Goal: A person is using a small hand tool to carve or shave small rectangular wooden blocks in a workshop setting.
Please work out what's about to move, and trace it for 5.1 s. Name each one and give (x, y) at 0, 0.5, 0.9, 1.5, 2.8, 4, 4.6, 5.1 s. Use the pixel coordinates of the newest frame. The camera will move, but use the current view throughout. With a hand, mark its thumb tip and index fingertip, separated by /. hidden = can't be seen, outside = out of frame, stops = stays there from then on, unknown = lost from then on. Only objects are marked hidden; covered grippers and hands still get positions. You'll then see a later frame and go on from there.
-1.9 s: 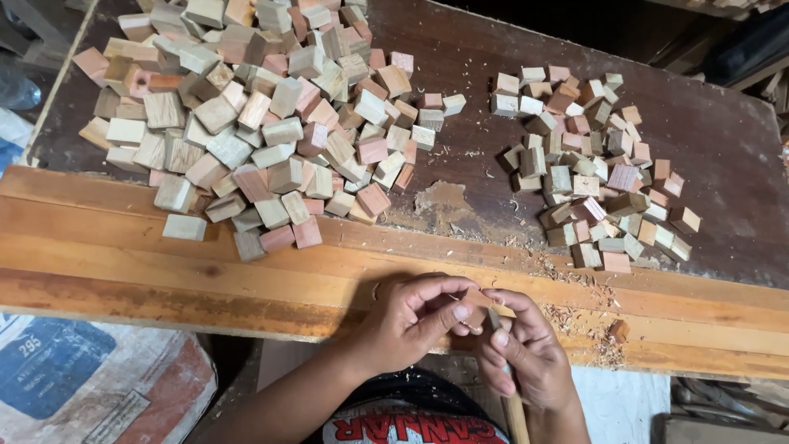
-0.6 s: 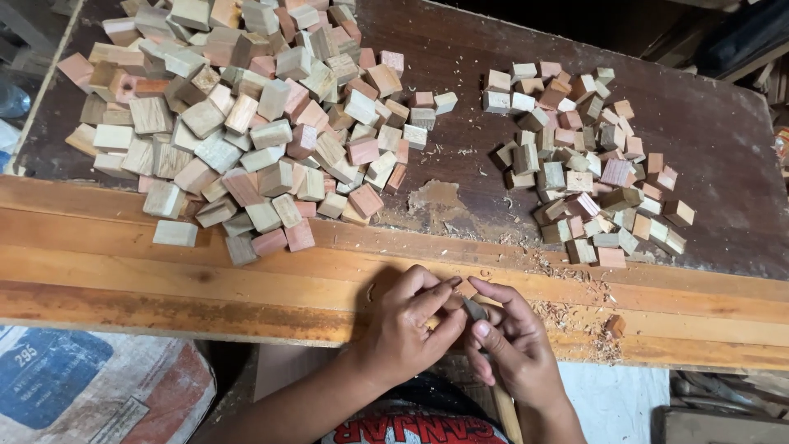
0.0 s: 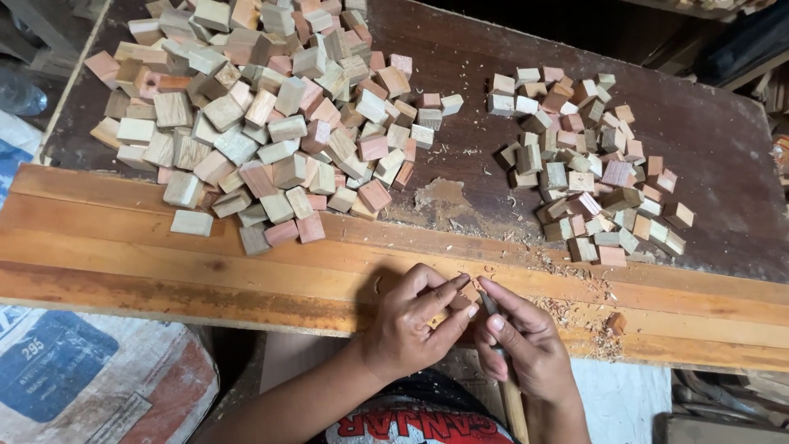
carving knife with long wooden handle: (509, 387) (509, 396) (514, 385) (511, 386) (508, 387) (522, 373) (472, 256) (619, 325)
small reddish-brown wooden block: (464, 300) (472, 297) (471, 305) (472, 298) (463, 287) (463, 289) (413, 192) (373, 115)
small pale wooden block: (528, 159) (528, 159) (528, 159) (528, 159) (528, 159) (528, 159) (528, 159) (503, 204)
left hand: (469, 312)/(471, 280) (465, 315)/(466, 285) (464, 322)/(465, 300) (462, 318)/(469, 286) (452, 298)/(466, 274) (456, 298)/(464, 272) (375, 104)/(369, 90) (532, 175)/(524, 184)
right hand: (497, 318)/(489, 277) (495, 335)/(484, 285) (495, 319)/(482, 290) (496, 320)/(484, 291) (499, 320)/(486, 273) (510, 296)/(499, 256) (430, 123)/(427, 91) (615, 216)/(611, 190)

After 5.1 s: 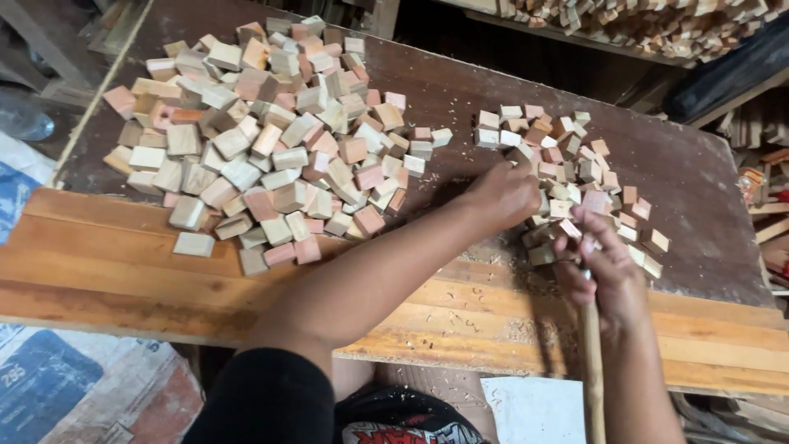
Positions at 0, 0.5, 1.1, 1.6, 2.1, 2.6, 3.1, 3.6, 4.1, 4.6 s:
carving knife with long wooden handle: (590, 339) (494, 385) (499, 390) (497, 405) (507, 409) (498, 403) (498, 404) (491, 403) (487, 405) (497, 395)
small pale wooden block: (474, 227) (450, 274) (460, 302) (464, 307) (464, 313) (460, 315) (448, 304) (461, 302) (457, 306) (454, 309)
left hand: (507, 195)/(499, 204) (445, 298)/(449, 258) (452, 320)/(456, 291) (456, 324)/(463, 294) (455, 333)/(463, 297) (454, 335)/(461, 304) (467, 334)/(462, 291) (453, 327)/(452, 297) (451, 330)/(451, 302) (444, 321)/(459, 296)
right hand: (582, 234)/(577, 210) (474, 315)/(468, 273) (482, 317)/(472, 283) (481, 341)/(472, 295) (495, 341)/(483, 298) (485, 345)/(478, 312) (486, 345)/(477, 306) (471, 344)/(466, 291) (472, 343)/(463, 293) (487, 327)/(479, 291)

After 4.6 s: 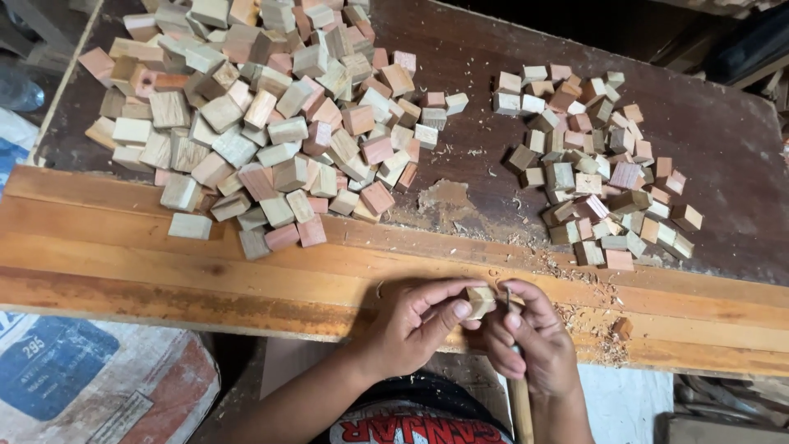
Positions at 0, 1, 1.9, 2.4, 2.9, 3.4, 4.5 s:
carving knife with long wooden handle: (518, 387) (513, 394) (512, 395) (502, 397) (523, 395) (515, 395) (512, 401)
left hand: (465, 310)/(482, 284) (467, 299)/(482, 283) (471, 313)/(473, 281) (463, 312)/(467, 277) (474, 315)/(478, 287) (473, 327)/(474, 299) (476, 325)/(470, 292)
right hand: (509, 316)/(502, 278) (495, 329)/(487, 289) (494, 330)/(490, 280) (473, 330)/(473, 282) (514, 327)/(507, 278) (501, 327)/(491, 297) (490, 340)/(483, 284)

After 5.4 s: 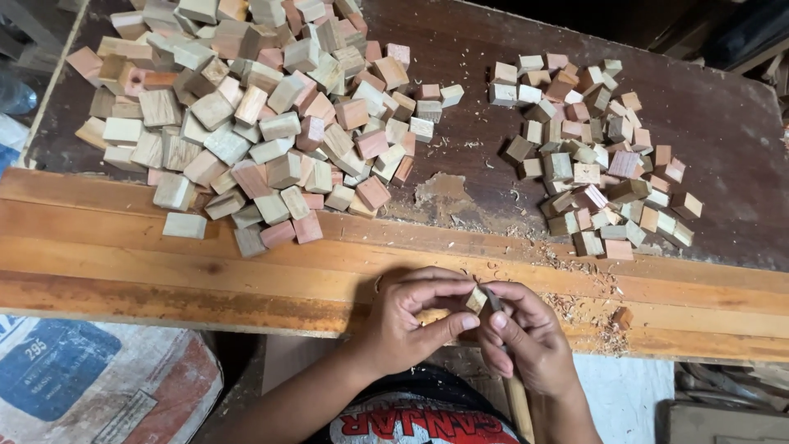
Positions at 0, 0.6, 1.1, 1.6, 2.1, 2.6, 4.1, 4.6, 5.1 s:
carving knife with long wooden handle: (514, 387) (522, 383) (511, 394) (529, 363) (465, 248) (611, 296) (498, 381) (493, 379) (504, 392)
small pale wooden block: (476, 300) (475, 295) (469, 306) (448, 274) (409, 194) (373, 120) stops
small pale wooden block: (502, 94) (502, 94) (502, 94) (502, 94) (502, 94) hidden (439, 273) (442, 277) (457, 297)
left hand: (473, 325)/(476, 291) (462, 308)/(469, 285) (460, 308)/(476, 290) (431, 274)/(437, 242) (358, 87)/(350, 74) (499, 109)/(520, 69) (437, 291)/(439, 260) (439, 295)/(439, 272) (450, 320)/(455, 284)
right hand: (497, 320)/(485, 288) (503, 314)/(493, 275) (494, 325)/(482, 291) (506, 278)/(497, 235) (416, 110)/(413, 76) (615, 179)/(608, 151) (467, 307)/(457, 263) (455, 305)/(444, 265) (481, 328)/(466, 280)

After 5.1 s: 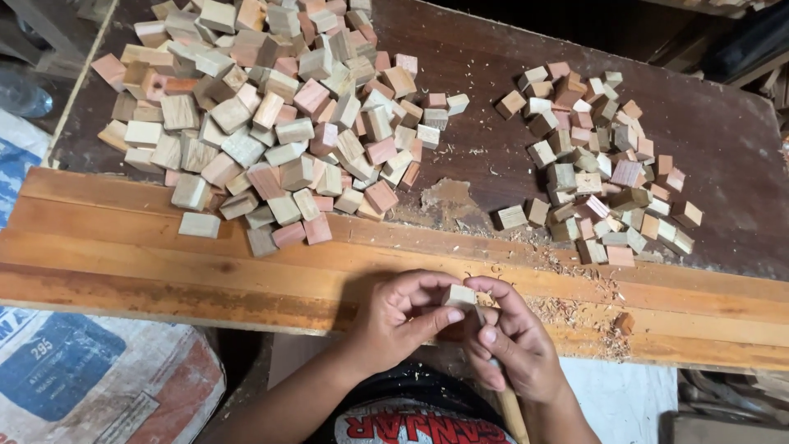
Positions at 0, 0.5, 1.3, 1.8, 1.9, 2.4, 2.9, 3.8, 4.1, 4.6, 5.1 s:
carving knife with long wooden handle: (507, 395) (513, 395) (512, 396) (510, 388) (509, 395) (518, 400) (520, 388) (502, 393) (498, 390) (526, 393) (518, 393)
small pale wooden block: (460, 298) (466, 305) (466, 297) (467, 304) (467, 304) (471, 303) (474, 308) (458, 288) (455, 288) (473, 305) (477, 312)
left hand: (452, 321)/(458, 286) (463, 325)/(467, 293) (467, 318)/(468, 277) (468, 332)/(463, 306) (467, 328)/(464, 302) (459, 313)/(469, 287) (461, 316)/(469, 286) (451, 306)/(450, 279) (451, 304)/(448, 282) (473, 323)/(476, 301) (471, 331)/(473, 303)
right hand: (484, 330)/(469, 282) (495, 325)/(483, 291) (494, 330)/(479, 277) (492, 325)/(478, 292) (491, 329)/(479, 287) (500, 336)/(486, 287) (508, 318)/(496, 289) (467, 324)/(461, 276) (462, 322)/(458, 276) (513, 327)/(498, 289) (501, 329)/(489, 301)

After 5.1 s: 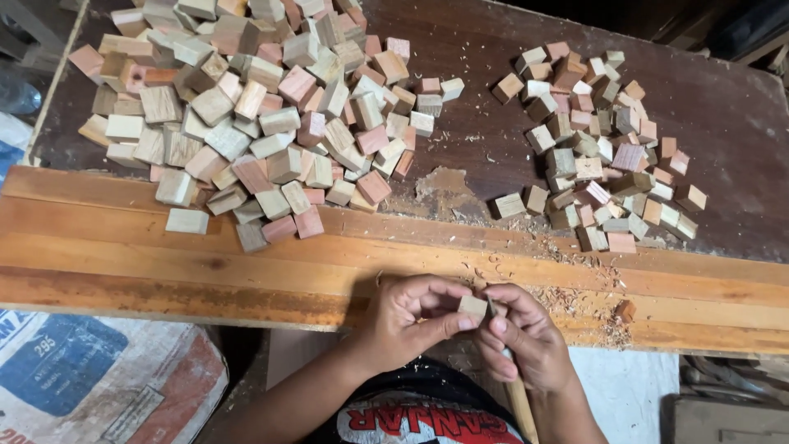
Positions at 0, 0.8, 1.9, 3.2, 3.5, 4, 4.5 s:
carving knife with long wooden handle: (515, 390) (509, 392) (513, 386) (516, 376) (525, 307) (489, 208) (600, 292)
small pale wooden block: (472, 310) (470, 294) (466, 297) (468, 369) (396, 180) (401, 175) (406, 170)
left hand: (467, 328)/(469, 300) (464, 319)/(466, 284) (462, 314)/(464, 291) (440, 372)/(453, 350) (383, 182)/(385, 173) (381, 132)/(380, 96) (485, 207)/(486, 187)
right hand: (498, 325)/(486, 297) (484, 325)/(474, 279) (487, 318)/(477, 283) (489, 318)/(474, 289) (482, 194)/(474, 155) (435, 91)/(432, 92) (584, 156)/(569, 117)

